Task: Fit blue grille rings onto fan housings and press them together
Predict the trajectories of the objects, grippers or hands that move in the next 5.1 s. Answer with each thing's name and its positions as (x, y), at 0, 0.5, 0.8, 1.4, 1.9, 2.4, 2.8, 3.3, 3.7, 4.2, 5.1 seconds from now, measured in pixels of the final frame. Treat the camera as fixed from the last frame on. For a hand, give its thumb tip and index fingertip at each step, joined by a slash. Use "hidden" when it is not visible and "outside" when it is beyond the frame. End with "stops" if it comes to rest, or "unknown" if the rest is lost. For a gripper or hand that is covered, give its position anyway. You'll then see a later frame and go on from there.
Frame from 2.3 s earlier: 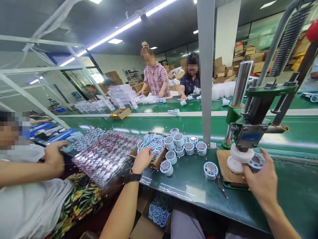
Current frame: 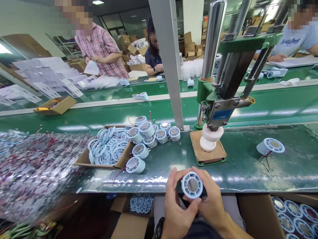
blue fan housing: (192, 187) (194, 194) (190, 190) (186, 173) stops
blue grille ring: (192, 185) (194, 193) (189, 188) hidden hidden hidden hidden hidden hidden hidden hidden
blue grille ring: hidden hidden hidden hidden hidden (180, 192) (186, 196) (186, 204) (182, 216) (140, 199) hidden
left hand: (193, 194)/(174, 169) (195, 206)/(174, 176) (193, 203)/(181, 184) (119, 201)/(118, 197) (104, 145)/(101, 144) (178, 202)/(172, 182) (191, 215)/(175, 176) (193, 232)/(185, 185) outside/(184, 201) (147, 204)/(144, 194) (99, 150)/(94, 147)
right hand: (187, 186)/(190, 170) (187, 196)/(194, 172) (188, 186)/(188, 170) (181, 177)/(184, 163) (183, 177)/(185, 163) (194, 194)/(190, 175) (194, 198)/(186, 183) (194, 198)/(184, 186) (194, 195)/(186, 177) (199, 171)/(195, 163) (196, 169)/(192, 166)

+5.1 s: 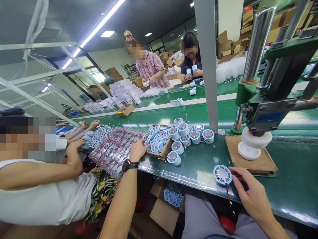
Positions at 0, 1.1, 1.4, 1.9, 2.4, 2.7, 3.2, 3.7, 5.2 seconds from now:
blue fan housing: (223, 175) (223, 175) (223, 175) (223, 175) (223, 175) (223, 175) (223, 175) (221, 175) (223, 182)
blue grille ring: hidden (209, 194) (205, 197) (176, 192) hidden hidden hidden hidden hidden
blue grille ring: hidden (211, 199) (208, 203) (207, 201) (207, 207) (203, 205) (205, 209) (201, 178) (223, 180)
left hand: (149, 142)/(146, 139) (213, 215)/(205, 181) (201, 190)/(200, 187) (173, 182)/(171, 184) (164, 182)/(161, 180) (158, 183)/(159, 182) (201, 201)/(202, 198) (198, 180)/(197, 170) (222, 191)/(218, 165)
right hand: (233, 175)/(227, 171) (216, 209)/(212, 182) (211, 214)/(207, 185) (211, 214)/(208, 187) (212, 218)/(208, 189) (209, 218)/(204, 190) (209, 213)/(203, 191) (224, 183)/(221, 166) (225, 186)/(234, 168)

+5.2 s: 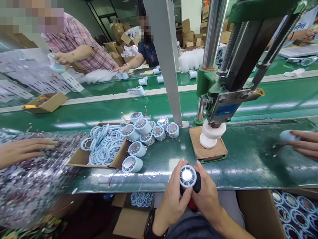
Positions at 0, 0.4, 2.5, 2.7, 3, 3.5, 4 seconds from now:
blue fan housing: (188, 177) (188, 178) (207, 143) (211, 141) (249, 138) hidden hidden
blue fan housing: (143, 126) (143, 126) (143, 126) (142, 126) (144, 123) (180, 172) (183, 166)
blue grille ring: (188, 175) (188, 176) (209, 137) (227, 137) (250, 136) hidden hidden
left hand: (187, 186)/(182, 161) (191, 186)/(185, 165) (138, 139)/(139, 126) (140, 129)/(138, 116) (149, 125)/(146, 118) (175, 181)/(186, 165) (99, 138)/(95, 133)

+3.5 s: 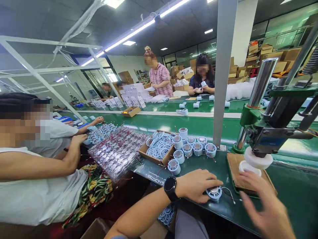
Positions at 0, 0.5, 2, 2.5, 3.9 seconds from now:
blue fan housing: (214, 193) (216, 189) (224, 203) (221, 204) (222, 181)
blue grille ring: hidden hidden (223, 202) (221, 202) (223, 179)
left hand: (208, 199)/(221, 187) (157, 141)/(155, 137) (220, 208)/(222, 181) (221, 209)/(209, 181) (231, 189)/(226, 172)

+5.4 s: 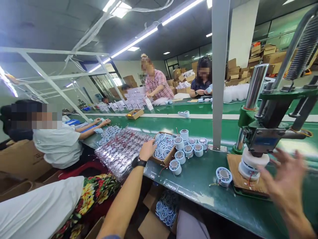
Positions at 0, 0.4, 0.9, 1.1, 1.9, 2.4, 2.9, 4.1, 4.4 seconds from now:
blue fan housing: (250, 167) (274, 168) outside outside outside outside outside hidden hidden
blue fan housing: (224, 177) (224, 177) (224, 177) (221, 175) (222, 201) (219, 201) (219, 200) (231, 223) (229, 221)
blue grille ring: (252, 162) (276, 167) outside outside outside outside outside hidden hidden
blue grille ring: hidden (194, 184) (198, 185) (198, 185) (222, 197) (220, 198) (220, 197) (232, 221) (229, 219)
left hand: (161, 140)/(159, 137) (186, 174)/(189, 170) (195, 193)/(201, 178) (199, 192)/(198, 173) (218, 205)/(222, 181) (215, 205)/(217, 180) (218, 205)/(208, 178) outside/(222, 199) outside/(223, 201)

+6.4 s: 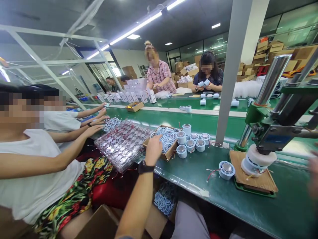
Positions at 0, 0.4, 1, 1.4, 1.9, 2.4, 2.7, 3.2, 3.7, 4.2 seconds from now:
blue fan housing: (253, 165) (260, 166) outside outside outside outside hidden hidden hidden hidden
blue fan housing: (227, 170) (227, 170) (227, 170) (224, 168) (224, 175) (224, 175) (223, 176) stops
blue grille ring: (255, 161) (264, 164) outside outside outside hidden hidden hidden hidden hidden
blue grille ring: hidden (186, 162) (201, 177) (198, 179) (215, 208) (187, 228) hidden hidden hidden hidden
blue grille ring: hidden hidden hidden hidden hidden hidden hidden hidden (194, 195) (214, 204)
left hand: (170, 139)/(169, 135) (178, 160)/(181, 160) (198, 185)/(205, 172) (197, 184)/(198, 170) (210, 223)/(200, 188) (187, 234)/(189, 218) (171, 187)/(169, 184) (161, 137)/(159, 134) (190, 185)/(198, 179) (213, 225)/(205, 192)

